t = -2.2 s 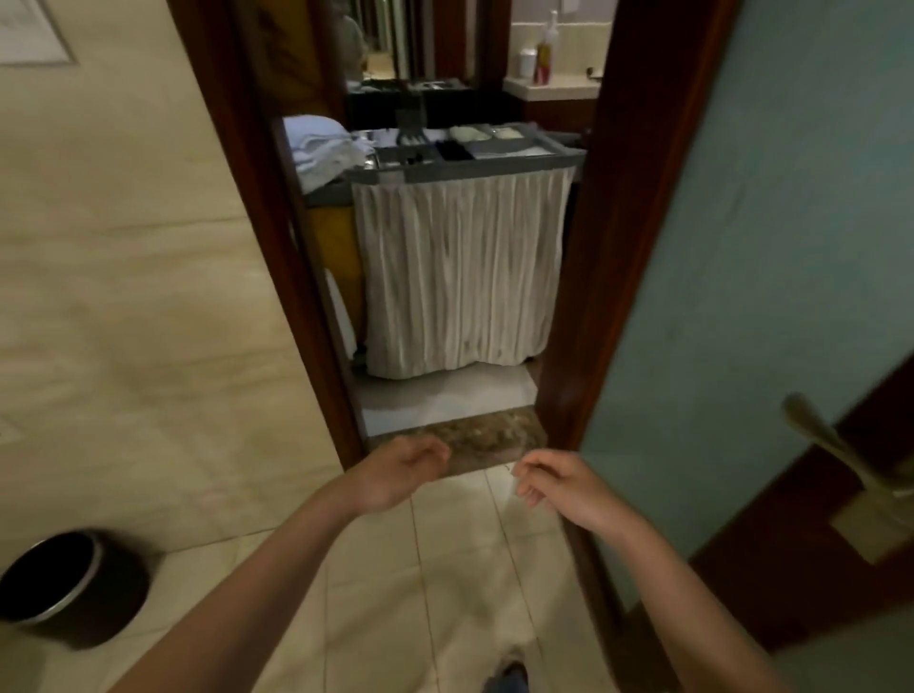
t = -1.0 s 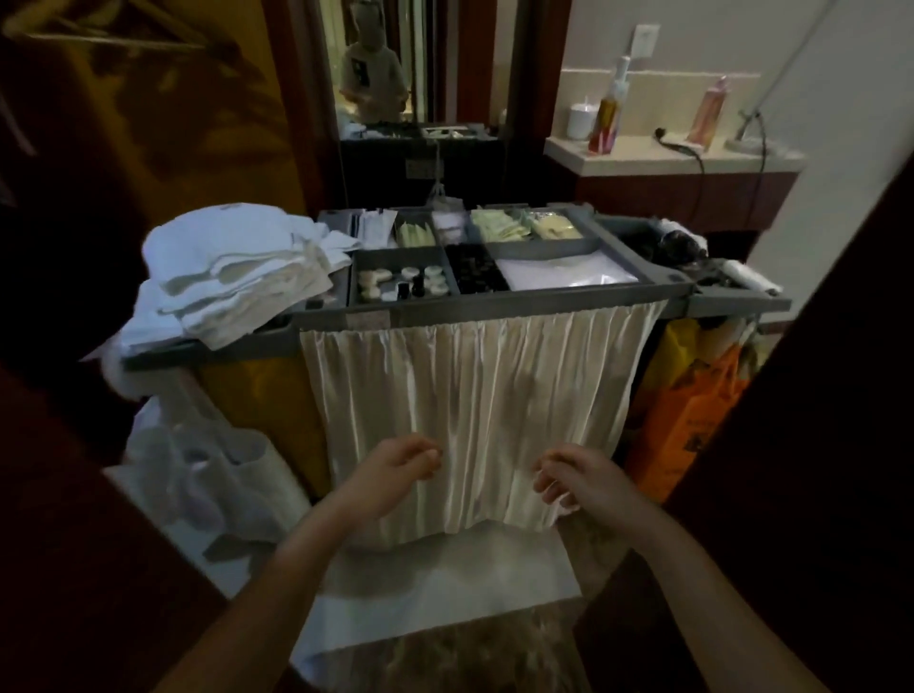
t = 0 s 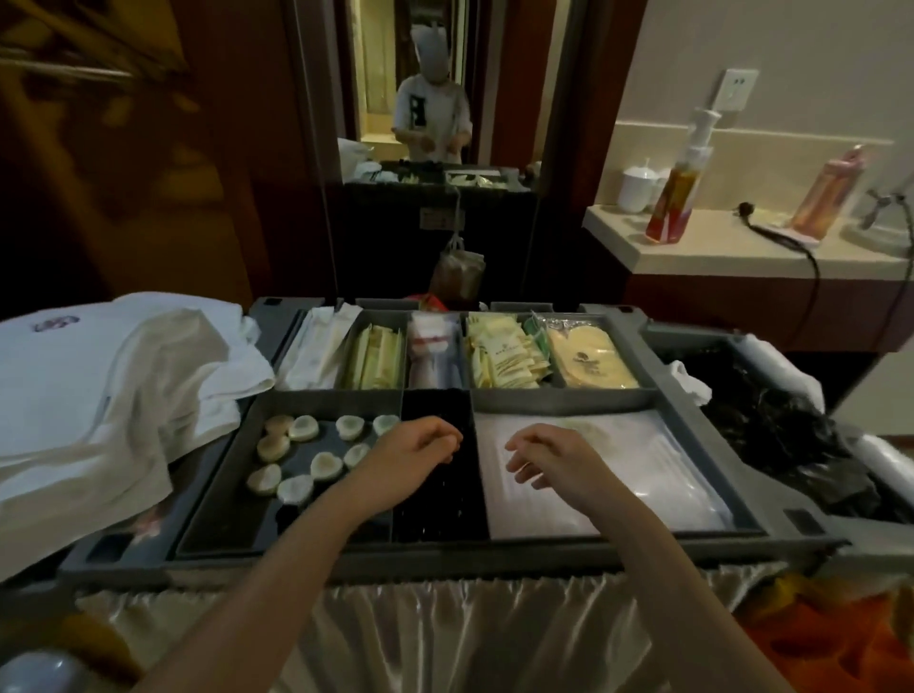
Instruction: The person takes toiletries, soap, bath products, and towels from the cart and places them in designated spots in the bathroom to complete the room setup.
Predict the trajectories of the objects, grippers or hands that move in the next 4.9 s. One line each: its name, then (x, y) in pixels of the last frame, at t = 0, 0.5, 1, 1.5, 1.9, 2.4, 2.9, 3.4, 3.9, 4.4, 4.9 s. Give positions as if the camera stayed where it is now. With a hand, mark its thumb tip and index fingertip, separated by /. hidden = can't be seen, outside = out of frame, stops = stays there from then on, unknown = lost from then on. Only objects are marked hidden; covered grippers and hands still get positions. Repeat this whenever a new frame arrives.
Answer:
pale yellow striped sachet: hidden hidden hidden hidden hidden hidden (504, 321) (504, 321) (526, 314) (427, 337) (234, 392)
pale yellow striped sachet: (508, 357) (508, 357) (508, 357) (508, 357) (510, 356) (517, 363) (536, 357) (538, 349) (551, 323) (470, 340) (308, 376)
left hand: (451, 433)/(468, 435) (486, 351)/(491, 355) (517, 359)/(518, 335) (514, 359)/(508, 345) (508, 354)/(503, 339) (510, 341)/(504, 336) (508, 346)/(504, 337) (510, 347)/(505, 341) (518, 289)/(520, 323) (435, 327)/(440, 324) (230, 376)/(234, 371)
right hand: (518, 443)/(506, 451) (533, 359)/(528, 362) (533, 355)/(527, 343) (534, 352)/(530, 349) (516, 364)/(515, 360) (522, 351)/(524, 357) (560, 331)/(557, 333) (546, 339)/(550, 322) (554, 319)/(553, 308) (470, 334)/(478, 314) (304, 369)/(301, 316)

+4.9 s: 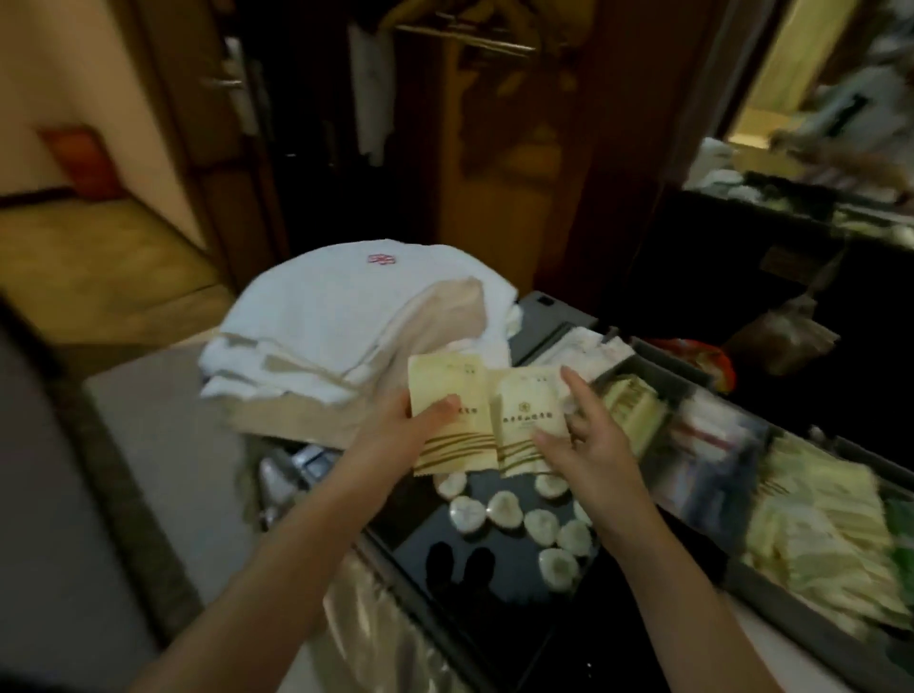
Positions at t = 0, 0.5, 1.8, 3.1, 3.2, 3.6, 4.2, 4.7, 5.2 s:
pale yellow striped sachet: (451, 413) outside hidden hidden hidden hidden hidden hidden hidden
pale yellow striped sachet: (531, 420) (109, 592) hidden hidden hidden hidden hidden hidden hidden
left hand: (456, 395)/(463, 391) outside/(3, 669) unknown
right hand: (530, 425)/(559, 361) (153, 587)/(126, 483) unknown

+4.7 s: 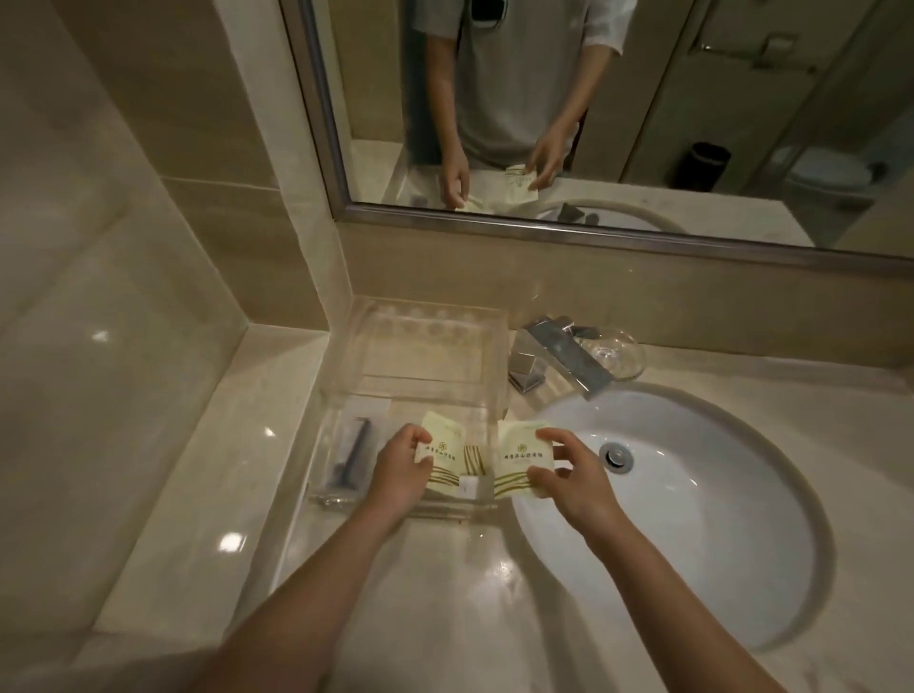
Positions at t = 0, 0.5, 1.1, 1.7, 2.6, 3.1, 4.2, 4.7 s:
pale yellow striped sachet: (441, 450) (453, 459) (447, 444) (440, 440) (434, 440) (437, 438) (438, 367) (438, 367)
pale yellow striped sachet: (523, 459) (506, 459) (491, 459) (479, 449) (468, 448) (466, 449) (470, 364) (470, 364)
clear acrylic amenity tray: (406, 460) (406, 460) (406, 460) (406, 460) (406, 460) (406, 460) (404, 455) (407, 419)
left hand: (423, 460)/(432, 444) (444, 465)/(439, 438) (446, 469)/(455, 429) (442, 466)/(450, 427) (440, 465)/(451, 428) (438, 462)/(451, 429) (384, 511)/(375, 502) (382, 471)/(365, 461)
right hand: (532, 472)/(533, 438) (516, 471)/(515, 437) (501, 470)/(499, 434) (496, 455)/(491, 426) (505, 489)/(495, 464) (484, 486)/(481, 449) (459, 526)/(451, 505) (455, 479)/(448, 453)

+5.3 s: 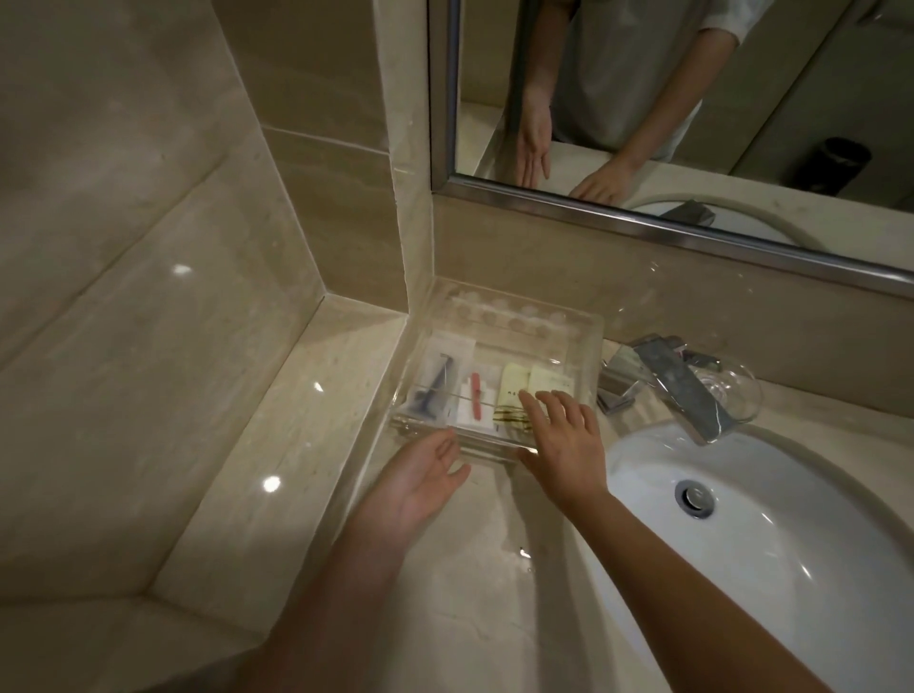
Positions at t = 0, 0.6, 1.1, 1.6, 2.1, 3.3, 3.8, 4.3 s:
clear acrylic amenity tray: (488, 399) (497, 364) (491, 377) (491, 377) (491, 377) hidden hidden hidden
left hand: (458, 437)/(449, 429) (473, 410)/(453, 393) (477, 454)/(476, 441) outside outside unknown
right hand: (521, 464)/(529, 403) (537, 433)/(532, 390) (533, 466)/(533, 430) (520, 619)/(511, 603) outside unknown

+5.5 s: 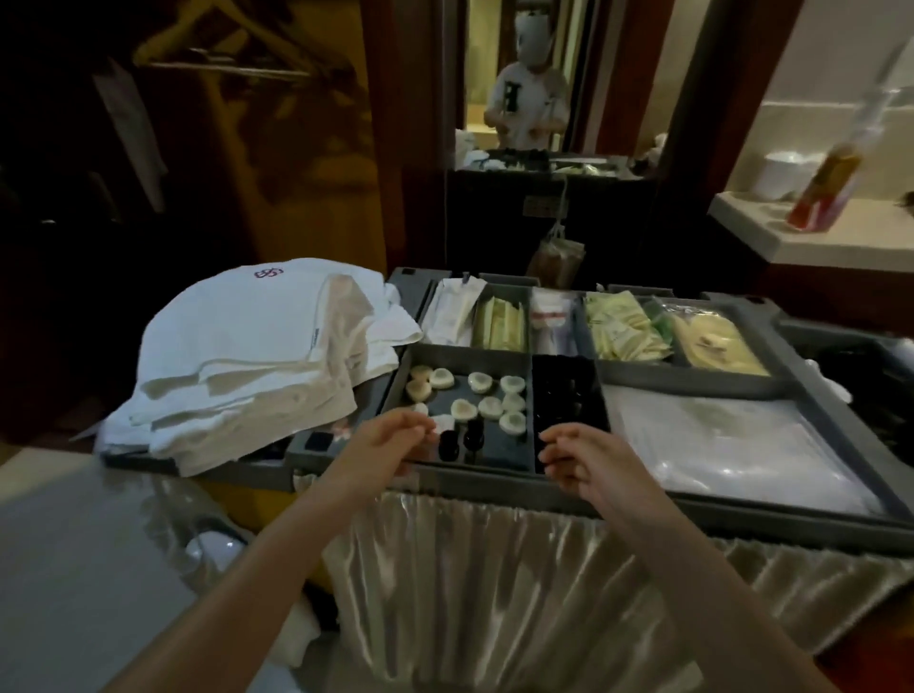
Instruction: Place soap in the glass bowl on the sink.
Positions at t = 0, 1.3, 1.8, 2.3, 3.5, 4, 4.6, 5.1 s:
small round wrapped soap: (418, 412) (418, 412) (419, 411) (426, 407) (354, 436) outside hidden hidden
small round wrapped soap: (441, 423) (440, 427) (461, 357) (462, 358) (389, 392) outside hidden hidden
left hand: (416, 425)/(437, 428) (408, 375)/(413, 373) (417, 392)/(420, 384) (443, 401)/(425, 387) (384, 423)/(358, 420) outside unknown
right hand: (560, 439)/(537, 440) (441, 438)/(433, 408) (455, 368)/(458, 355) (456, 366)/(460, 356) (400, 402)/(396, 381) outside unknown

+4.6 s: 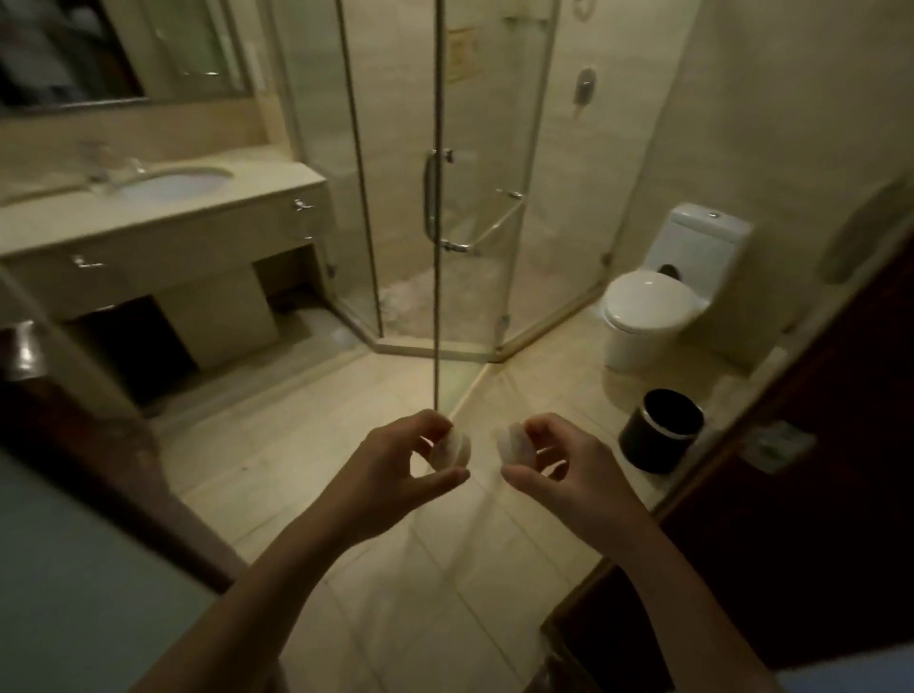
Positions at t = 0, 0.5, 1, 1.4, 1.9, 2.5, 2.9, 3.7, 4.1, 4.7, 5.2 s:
small round wrapped soap: (451, 451) (350, 321) (284, 254) (203, 203) (161, 182) (144, 153) (116, 127) (136, 153) (135, 167) stops
small round wrapped soap: (516, 449) (401, 300) (330, 226) (254, 183) (209, 161) (182, 130) (146, 110) (141, 122) (153, 143) (148, 147) (139, 159)
left hand: (469, 477)/(460, 441) (369, 319)/(357, 300) (298, 246)/(285, 232) (211, 192)/(201, 184) (168, 170)/(158, 164) (152, 141)/(143, 138) (120, 118)/(114, 113) (137, 141)/(130, 140) (138, 157)/(127, 154) stops
right hand: (495, 469)/(508, 435) (392, 316)/(397, 298) (326, 240)/(326, 227) (250, 193)/(251, 183) (207, 169)/(209, 163) (183, 138)/(179, 129) (145, 115)/(142, 111) (140, 122)/(139, 128) (152, 143)/(152, 146) (147, 150)/(147, 148) (140, 161)/(138, 158)

